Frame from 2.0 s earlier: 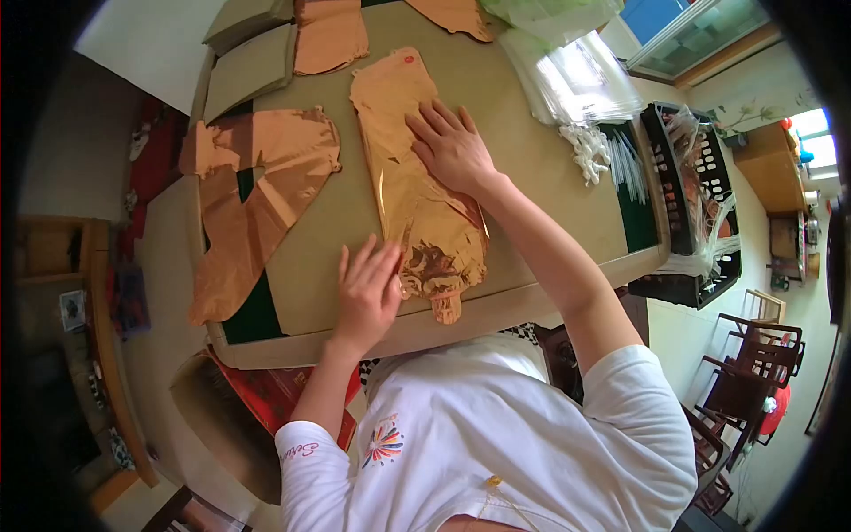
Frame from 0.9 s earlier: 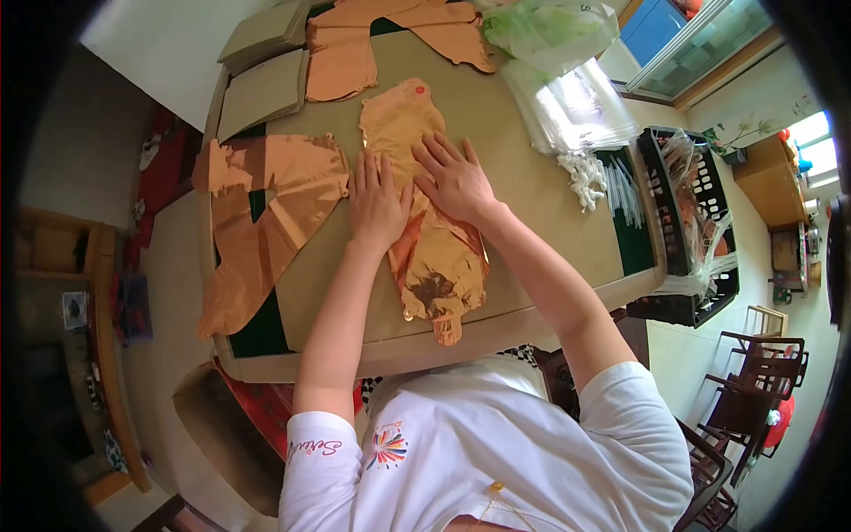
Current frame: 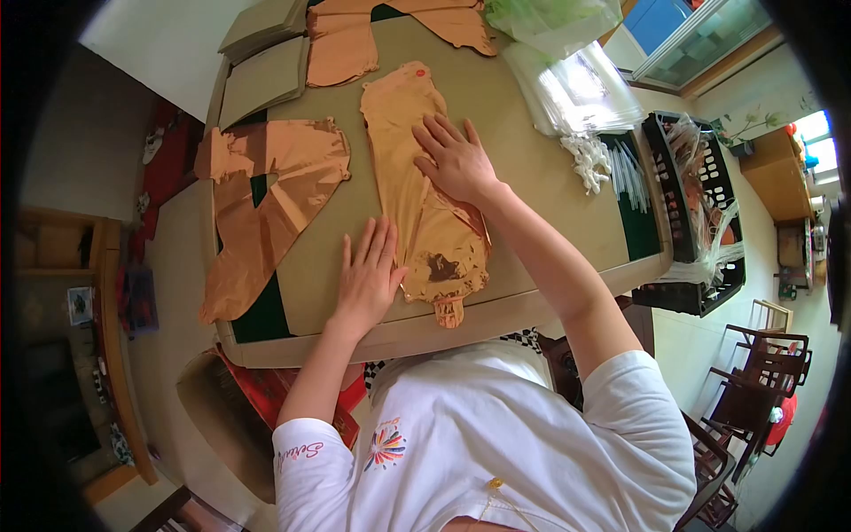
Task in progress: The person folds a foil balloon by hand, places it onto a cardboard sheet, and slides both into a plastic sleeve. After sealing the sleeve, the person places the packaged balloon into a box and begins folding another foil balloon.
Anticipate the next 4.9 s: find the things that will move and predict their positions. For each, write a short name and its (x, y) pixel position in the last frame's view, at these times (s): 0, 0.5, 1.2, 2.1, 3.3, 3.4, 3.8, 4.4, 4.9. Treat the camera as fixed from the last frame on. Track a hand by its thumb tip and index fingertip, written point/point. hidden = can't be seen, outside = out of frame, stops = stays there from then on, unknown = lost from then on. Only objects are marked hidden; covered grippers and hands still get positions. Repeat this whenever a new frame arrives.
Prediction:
rose-gold foil balloon: (422, 197) (418, 194) (422, 195) (415, 190) (423, 173) (419, 168) (404, 150) stops
cardboard sheet with hang slot: (265, 80) (265, 80) (265, 80) (265, 80) (265, 80) (265, 80) (263, 76) (265, 78) (432, 233)
left hand: (404, 271)/(391, 226) (394, 256)/(390, 225) (388, 191)/(373, 155) (418, 188)/(403, 154) (418, 190)/(404, 153) (415, 186)/(400, 148) (275, 111)/(271, 87) (262, 84)/(266, 77) (453, 292)/(460, 258)
right hand: (419, 159)/(420, 127) (419, 159)/(421, 127) (421, 160)/(420, 127) (423, 158)/(421, 127) (513, 241)/(498, 238) (516, 229)/(503, 223) (514, 174)/(504, 171) (513, 174)/(503, 169) (473, 186)/(480, 146)

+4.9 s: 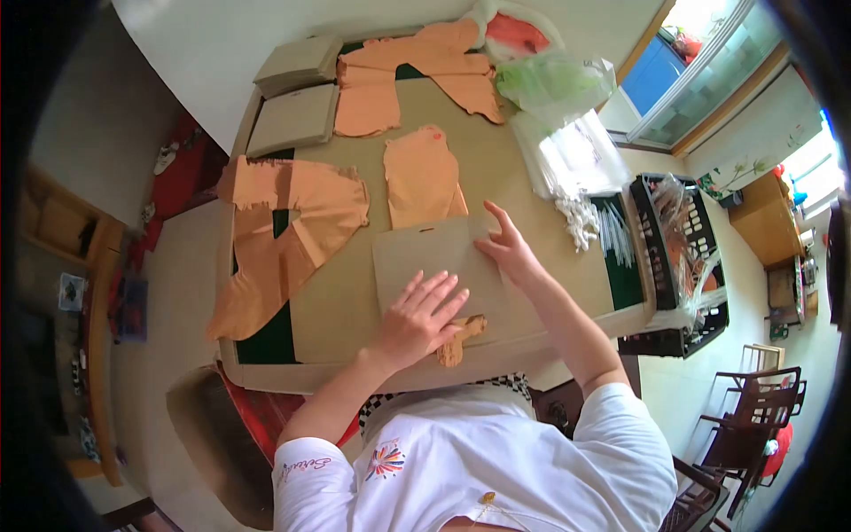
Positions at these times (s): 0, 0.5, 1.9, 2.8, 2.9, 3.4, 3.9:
rose-gold foil balloon: (425, 197) (425, 197) (420, 179) (417, 162) (415, 162) (408, 159) (408, 159)
cardboard sheet with hang slot: (439, 273) (438, 266) (438, 254) stops
left hand: (456, 324)/(465, 293) (427, 274)/(424, 242) (431, 266)/(423, 235) (432, 203)/(428, 177) (433, 204)/(425, 177) (432, 203)/(416, 173) (433, 202)/(417, 173)
right hand: (477, 233)/(484, 199) (483, 233)/(482, 213) (447, 156)/(458, 155) (447, 155)/(455, 152) (444, 163)/(455, 161) (431, 165)/(431, 159) (428, 153)/(437, 128)

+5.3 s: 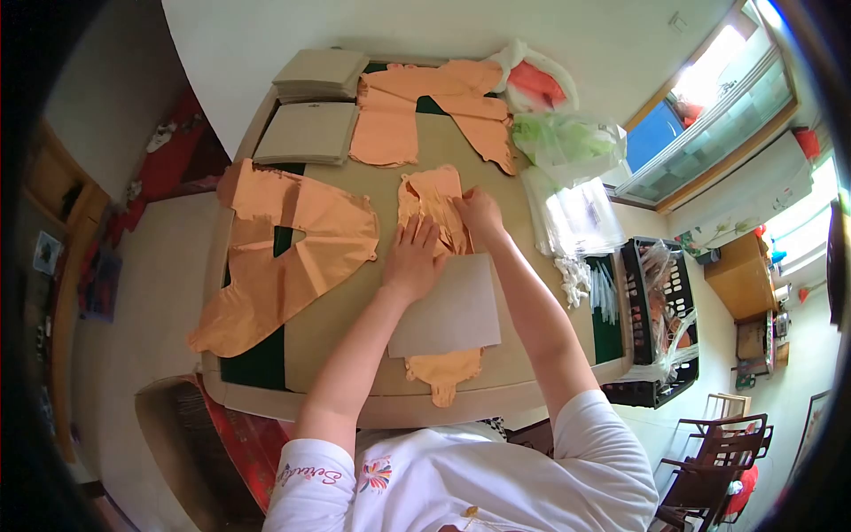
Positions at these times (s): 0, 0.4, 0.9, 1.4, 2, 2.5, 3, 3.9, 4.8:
rose-gold foil balloon: (437, 213) (436, 209) (435, 219) (448, 315) (445, 314) (444, 317) (446, 317) (435, 232) (431, 220)
cardboard sheet with hang slot: (445, 306) (445, 306) (440, 302) (393, 289) (391, 289) (387, 275) (389, 272) (439, 303) (438, 303)
left hand: (441, 254)/(433, 223) (441, 253)/(433, 222) (446, 330)/(447, 300) (453, 338)/(454, 294) (451, 330)/(450, 292) (412, 319)/(412, 285) (412, 318)/(411, 286) (418, 316)/(412, 285) (420, 313)/(412, 281)
right hand: (452, 200)/(468, 194) (445, 224)/(455, 216) (446, 223)/(454, 218) (474, 309)/(464, 298) (467, 262)/(459, 247) (461, 267)/(455, 249) (492, 293)/(496, 273) (473, 308)/(467, 288) (458, 224)/(459, 217)

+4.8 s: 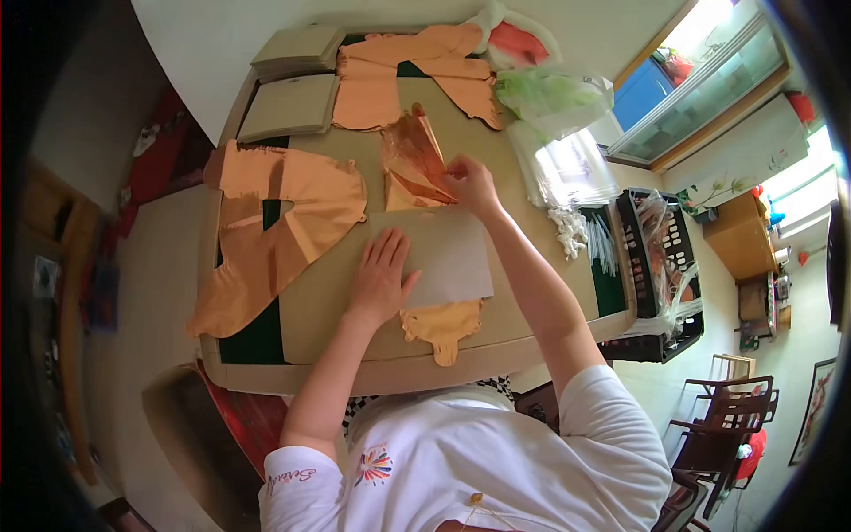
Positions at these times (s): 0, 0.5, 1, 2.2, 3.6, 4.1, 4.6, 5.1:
rose-gold foil balloon: (418, 176) (436, 271) hidden (439, 275) (443, 250) (437, 230) (435, 222) (436, 217)
cardboard sheet with hang slot: (431, 259) (477, 272) (482, 283) (474, 227) (510, 245) (514, 307) (450, 308) (451, 304)
left hand: (414, 272)/(403, 239) (404, 272)/(400, 237) (397, 265)/(390, 230) (424, 246)/(407, 213) (425, 220)/(406, 189) (453, 287)/(461, 261) (453, 290)/(463, 260) (445, 267)/(451, 248)
right hand: (446, 179)/(446, 172) (463, 216)/(456, 207) unknown

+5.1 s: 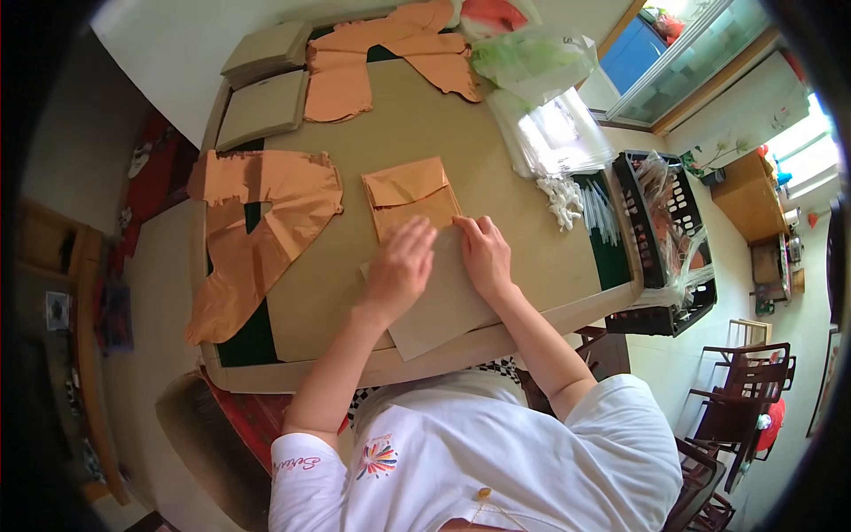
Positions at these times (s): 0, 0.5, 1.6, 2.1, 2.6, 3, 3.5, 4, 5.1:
left hand: (423, 251)/(428, 231) (445, 268)/(444, 231) (350, 178)/(354, 172) (357, 179)/(357, 177) (422, 196)/(404, 164) (356, 174)/(359, 162) (363, 170)/(362, 166) (351, 157)/(348, 150) (449, 202)/(445, 165)
right hand: (466, 233)/(458, 220) (476, 228)/(473, 218) (449, 257)/(445, 229) unknown

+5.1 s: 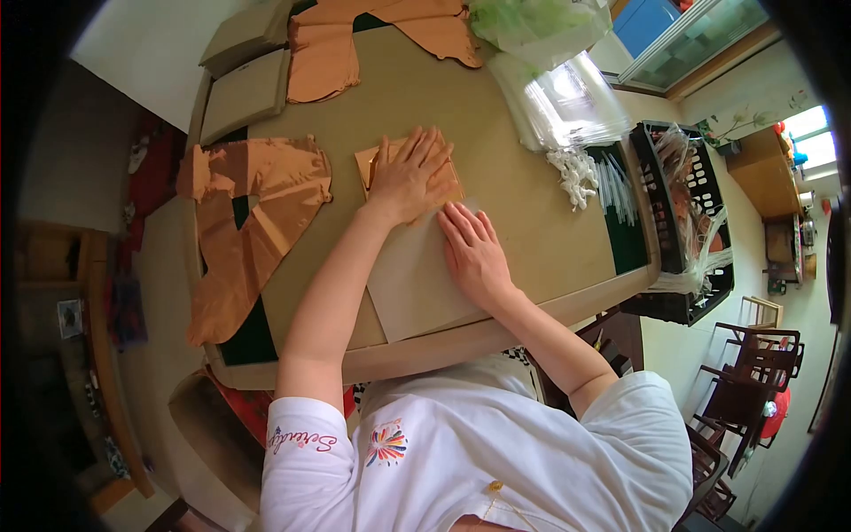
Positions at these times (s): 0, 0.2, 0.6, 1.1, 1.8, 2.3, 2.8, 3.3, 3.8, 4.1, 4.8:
rose-gold foil balloon: (411, 180) (410, 178) (410, 179) (409, 177) (403, 170) (399, 169) stops
left hand: (448, 182)/(442, 141) (439, 182)/(434, 144) (364, 149)/(350, 144) (389, 191)/(383, 194) (380, 186)/(377, 187) (378, 183)/(376, 184) (376, 189)/(377, 188) (371, 188)/(369, 190) (368, 182)/(368, 184) (367, 167)/(368, 168) (369, 164)/(366, 168)
right hand: (449, 244)/(444, 213) (449, 243)/(445, 213) (449, 243)/(444, 213) (451, 244)/(445, 213) (440, 249)/(438, 218) (436, 253)/(434, 220) (435, 252)/(434, 218) (444, 253)/(440, 221) (471, 259)/(467, 229) (437, 162)/(446, 158) (462, 211)/(468, 193)

